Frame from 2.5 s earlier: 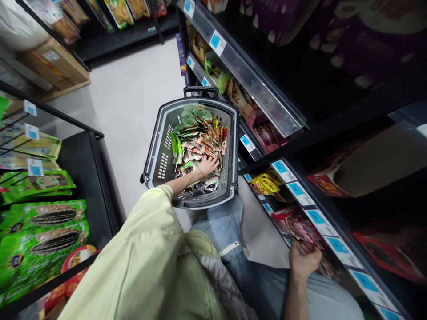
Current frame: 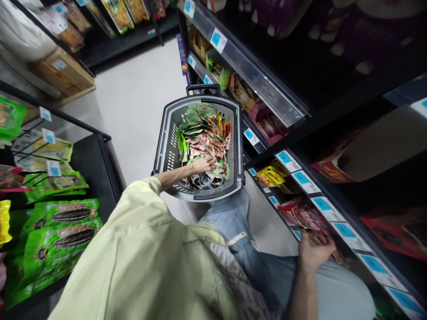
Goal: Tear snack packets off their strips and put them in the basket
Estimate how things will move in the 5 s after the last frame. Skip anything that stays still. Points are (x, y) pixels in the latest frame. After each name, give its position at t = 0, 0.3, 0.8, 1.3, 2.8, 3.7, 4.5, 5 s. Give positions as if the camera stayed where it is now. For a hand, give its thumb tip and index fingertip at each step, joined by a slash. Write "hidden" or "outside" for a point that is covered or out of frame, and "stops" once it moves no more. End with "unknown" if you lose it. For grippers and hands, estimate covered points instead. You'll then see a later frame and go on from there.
bunch of green and beige snack packets: (208, 166) (213, 172) (234, 196) (275, 281) outside (287, 315) (293, 318) (272, 299)
right hand: (301, 229)/(325, 234) (293, 236)/(318, 237) (290, 233)/(283, 192) (289, 294)/(290, 278) outside/(287, 306) outside/(276, 309) (274, 315)/(283, 298) (270, 311)/(286, 292)

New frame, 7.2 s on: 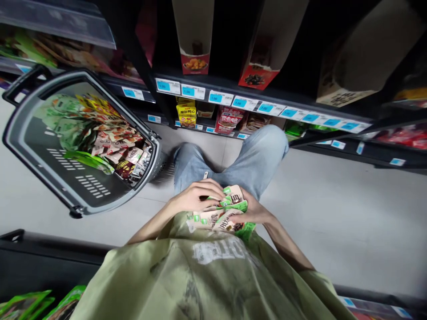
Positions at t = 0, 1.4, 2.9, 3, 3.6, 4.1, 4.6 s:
left hand: (219, 205)/(226, 201) (210, 182)/(212, 182) (219, 200)/(229, 201) (225, 197)/(235, 193) (217, 205)/(234, 196) (212, 211)/(223, 198) (216, 230)/(223, 204)
right hand: (231, 219)/(226, 193) (230, 218)/(225, 189) (241, 199)/(228, 192) (240, 202)/(229, 191) (232, 204)/(225, 195) (233, 213)/(227, 194) (266, 240)/(236, 203)

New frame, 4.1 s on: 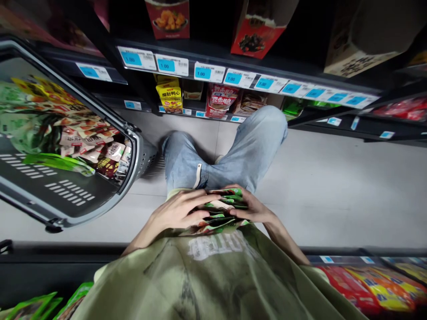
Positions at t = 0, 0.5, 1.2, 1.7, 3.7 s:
bunch of green and beige snack packets: (220, 212) (224, 212) (226, 205) (214, 209) (275, 183)
left hand: (208, 214)/(219, 198) (213, 234)/(219, 204) (235, 210)/(248, 191) (193, 243)/(190, 185) (289, 183)/(287, 151)
right hand: (231, 213)/(223, 191) (266, 237)/(232, 198) (234, 215)/(227, 188) (231, 218)/(226, 190) (270, 184)/(268, 173)

